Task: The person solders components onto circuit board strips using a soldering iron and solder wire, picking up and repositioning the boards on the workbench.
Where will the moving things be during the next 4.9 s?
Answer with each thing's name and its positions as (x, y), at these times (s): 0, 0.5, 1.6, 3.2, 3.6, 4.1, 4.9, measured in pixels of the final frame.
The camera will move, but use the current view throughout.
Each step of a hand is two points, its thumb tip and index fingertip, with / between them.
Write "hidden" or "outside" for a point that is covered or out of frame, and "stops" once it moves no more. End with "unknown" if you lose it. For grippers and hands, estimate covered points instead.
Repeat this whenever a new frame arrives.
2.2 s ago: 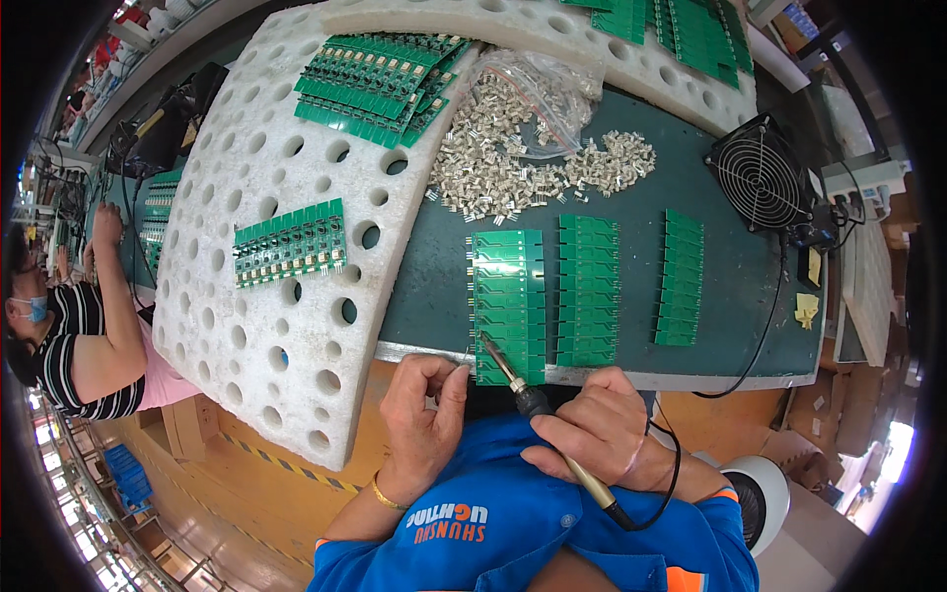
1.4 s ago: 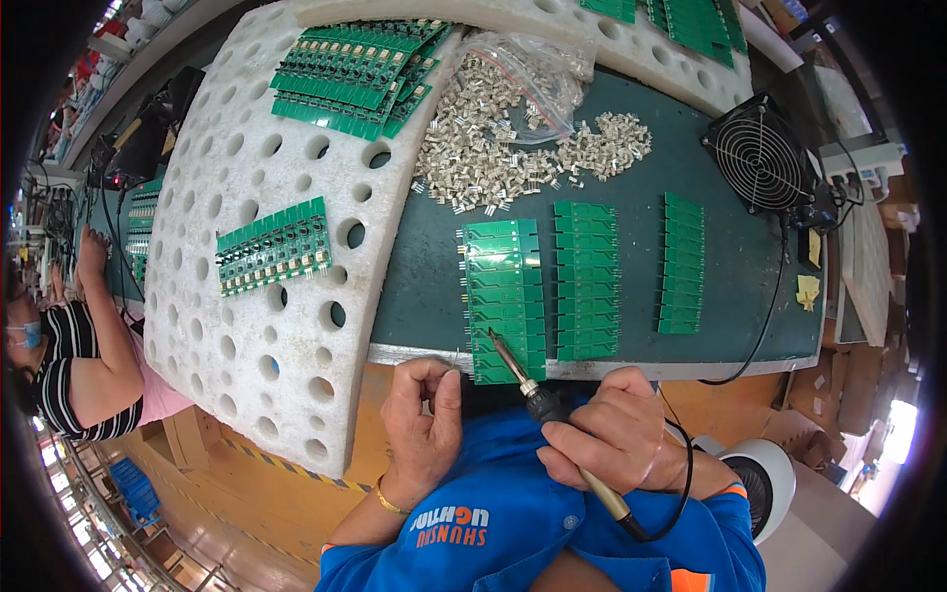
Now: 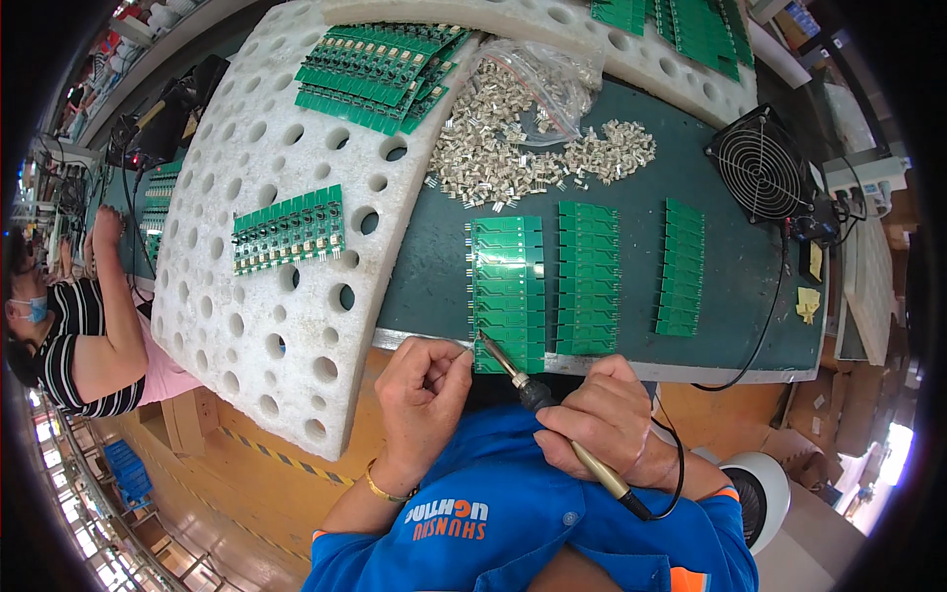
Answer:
right hand: (533, 434)/(544, 416) (535, 430)/(546, 413) (513, 458)/(534, 432) (524, 442)/(539, 424) (534, 436)/(546, 419) (540, 442)/(551, 427) (546, 423)/(556, 412)

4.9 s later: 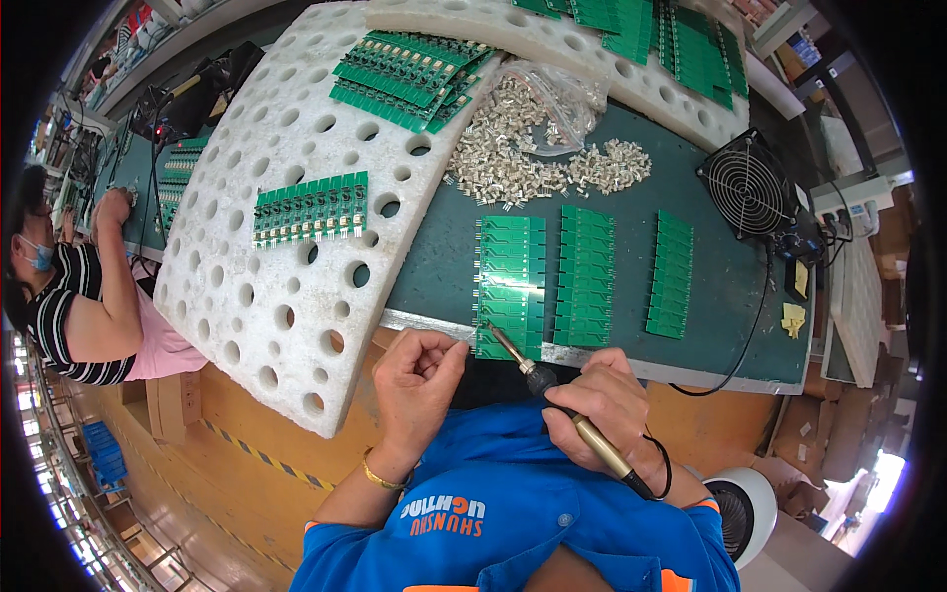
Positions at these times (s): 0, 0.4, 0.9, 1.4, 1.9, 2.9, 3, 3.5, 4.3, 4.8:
right hand: (541, 409)/(552, 395) (540, 403)/(550, 387) (540, 403)/(548, 389) (538, 407)/(548, 393) (536, 414)/(544, 401) (530, 425)/(538, 406) (530, 426)/(539, 407) (534, 420)/(543, 400) (535, 416)/(540, 403) (541, 417)/(547, 407)

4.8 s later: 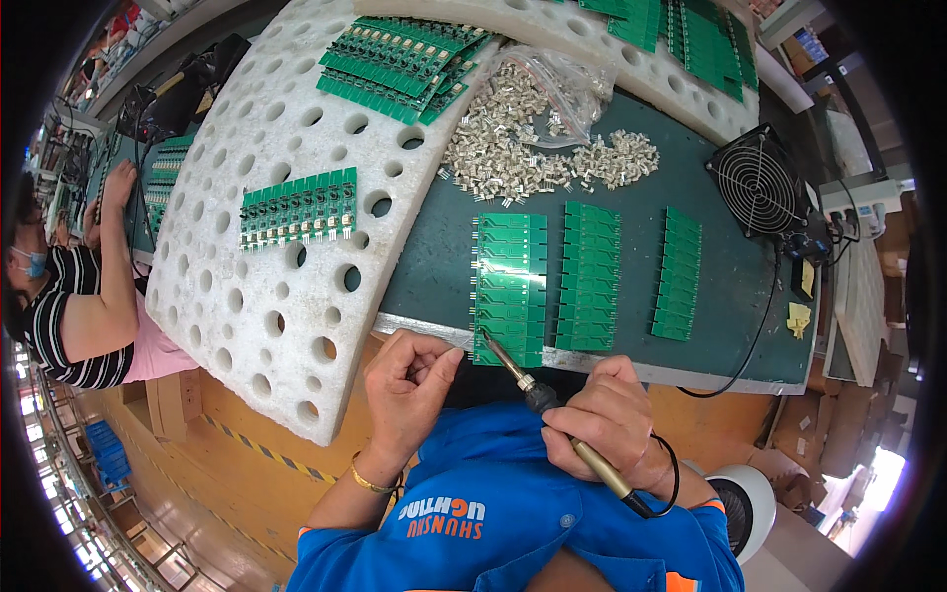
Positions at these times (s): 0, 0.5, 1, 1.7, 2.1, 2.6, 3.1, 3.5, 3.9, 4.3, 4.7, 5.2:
left hand: (454, 355)/(446, 357) (456, 358)/(446, 359) (456, 359)/(446, 361) (460, 356)/(450, 361) (463, 353)/(451, 358) (461, 356)/(450, 361) (471, 361)/(454, 359) (478, 359)/(457, 358) (469, 356)/(454, 356) (457, 346)/(450, 348) stops
right hand: (542, 424)/(548, 416) (541, 425)/(553, 414) (536, 429)/(546, 415) (529, 437)/(542, 418) (527, 437)/(541, 418) (526, 442)/(541, 423) (525, 445)/(542, 422) (527, 438)/(542, 416) (531, 433)/(547, 412) (526, 434)/(544, 409) (518, 441)/(538, 417) (518, 442)/(535, 423)

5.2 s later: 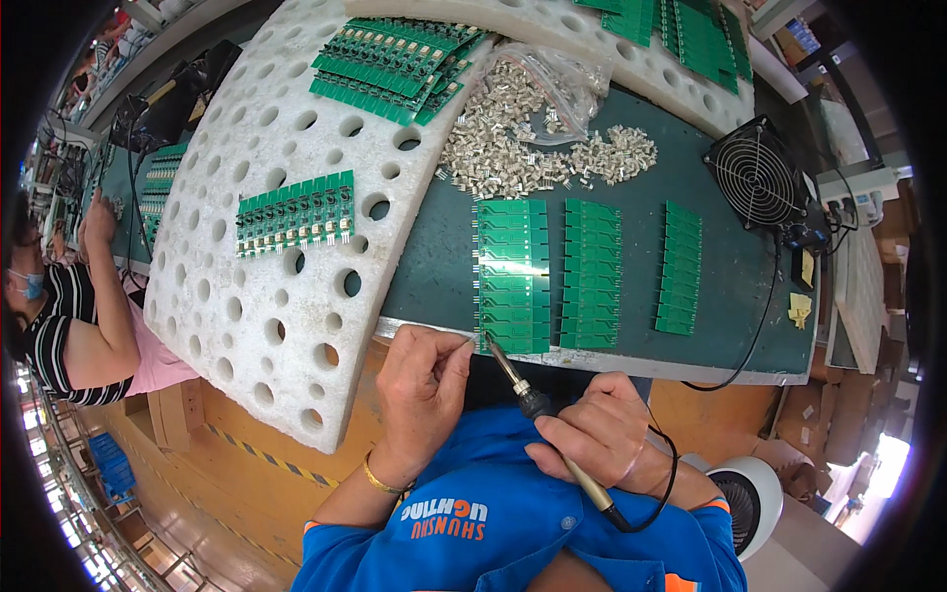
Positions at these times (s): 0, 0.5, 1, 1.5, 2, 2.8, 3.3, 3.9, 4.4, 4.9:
soldering iron: (540, 411) (544, 412) (548, 412) (550, 397) (566, 387) (565, 406) (554, 408) (549, 410) (546, 413) (546, 418)
solder wire: (471, 340) (468, 342) (464, 343) (462, 341) (464, 339) (462, 359) stops
left hand: (466, 348)/(458, 344) (465, 348)/(456, 345) (458, 350)/(447, 351) (458, 349)/(444, 352) (457, 351)/(442, 354) (459, 366)/(447, 366) (460, 364)/(450, 365) (465, 363)/(456, 367) stops
right hand: (526, 443)/(542, 424) (529, 445)/(546, 423) (535, 440)/(547, 421) (544, 425)/(554, 408) (565, 409)/(574, 394) (560, 431)/(572, 411) (545, 436)/(560, 414) (541, 442)/(553, 420) (536, 447)/(551, 423) (529, 464)/(551, 429)

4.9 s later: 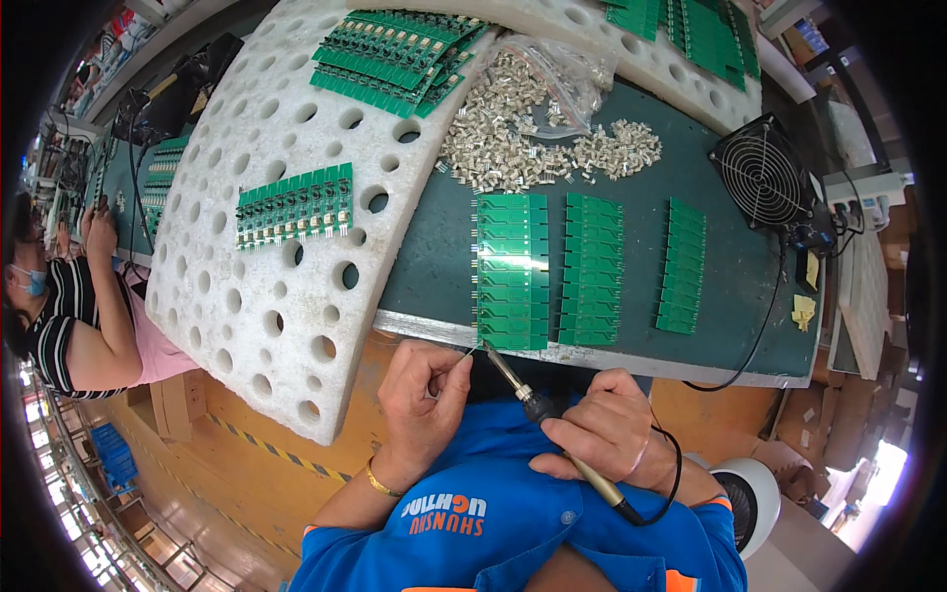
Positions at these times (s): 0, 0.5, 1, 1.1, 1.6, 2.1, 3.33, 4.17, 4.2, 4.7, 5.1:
soldering iron: (543, 414) (542, 417) (541, 418) (541, 418) (541, 421) (548, 415) (547, 354) (518, 338) (519, 341) (572, 348) (755, 209)
green circuit board strip: (512, 271) (512, 271) (512, 271) (512, 271) (512, 271) (512, 271) (512, 271) (512, 271) (509, 268) (513, 254) (658, 171)
solder wire: (468, 352) (480, 353) (480, 354) (480, 354) (482, 355) (471, 357) (447, 362) (422, 334) (425, 331) (434, 309) (561, 232)
left hand: (467, 359)/(457, 363) (475, 367)/(471, 364) (478, 368)/(472, 365) (478, 368)/(470, 365) (478, 369)/(471, 363) (469, 368)/(462, 366) (463, 360)/(471, 348) (440, 328)/(467, 328) (440, 320)/(468, 321) (475, 290)/(506, 293) (629, 226)/(643, 218)
right hand: (525, 460)/(547, 425) (520, 464)/(544, 428) (518, 466)/(542, 430) (518, 466)/(542, 430) (519, 467)/(544, 431) (528, 459)/(551, 424) (544, 399)/(531, 387) (517, 376)/(497, 379) (518, 378)/(498, 382) (545, 374)/(543, 388) (681, 240)/(747, 224)

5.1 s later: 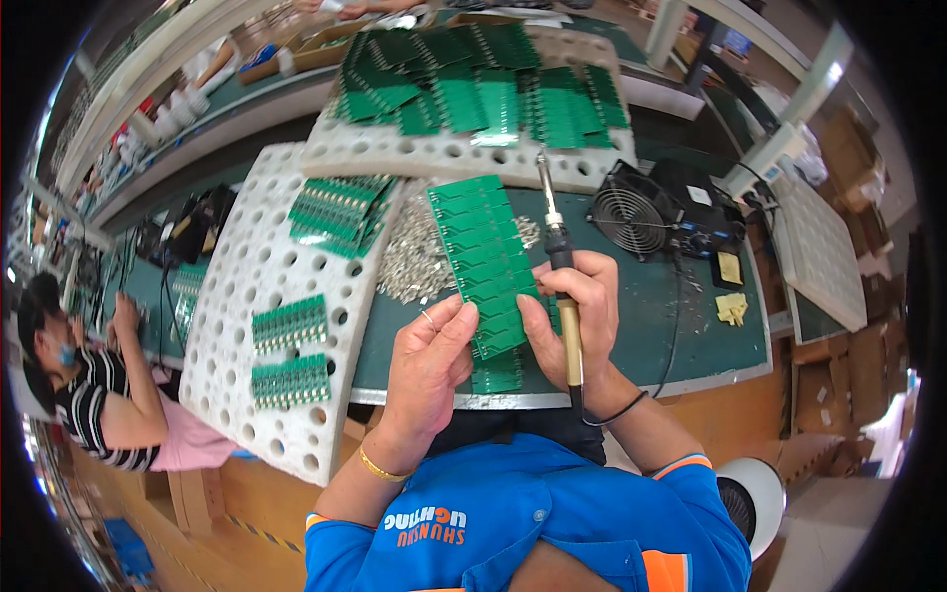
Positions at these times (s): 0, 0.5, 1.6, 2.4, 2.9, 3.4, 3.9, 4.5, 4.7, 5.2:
soldering iron: (561, 259) (571, 210) (557, 203) (558, 210) (562, 217) (554, 233) (760, 262) (634, 307) (581, 324) (568, 329)
green circuit board strip: (482, 263) (494, 218) (485, 210) (487, 216) (494, 222) (495, 222) (481, 236) stops
solder wire: (428, 317) (443, 276) (445, 269) hidden hidden hidden hidden hidden hidden hidden
left hand: (465, 303)/(487, 294) (470, 254)/(494, 261) (470, 249)/(492, 241) (463, 253)/(491, 248) (467, 259)/(496, 254) (465, 273)/(477, 260) (450, 280)/(462, 264) (463, 276)/(478, 266) (460, 282)/(478, 265) (462, 284)/(481, 264)
right hand: (516, 300)/(543, 274) (530, 248)/(559, 218) (522, 236)/(546, 204) (522, 246)/(546, 216) (524, 253)/(548, 224) (522, 262)/(548, 231) (745, 258)/(754, 248) (648, 324)/(639, 314) (589, 351)/(578, 325) (560, 357)/(560, 330)

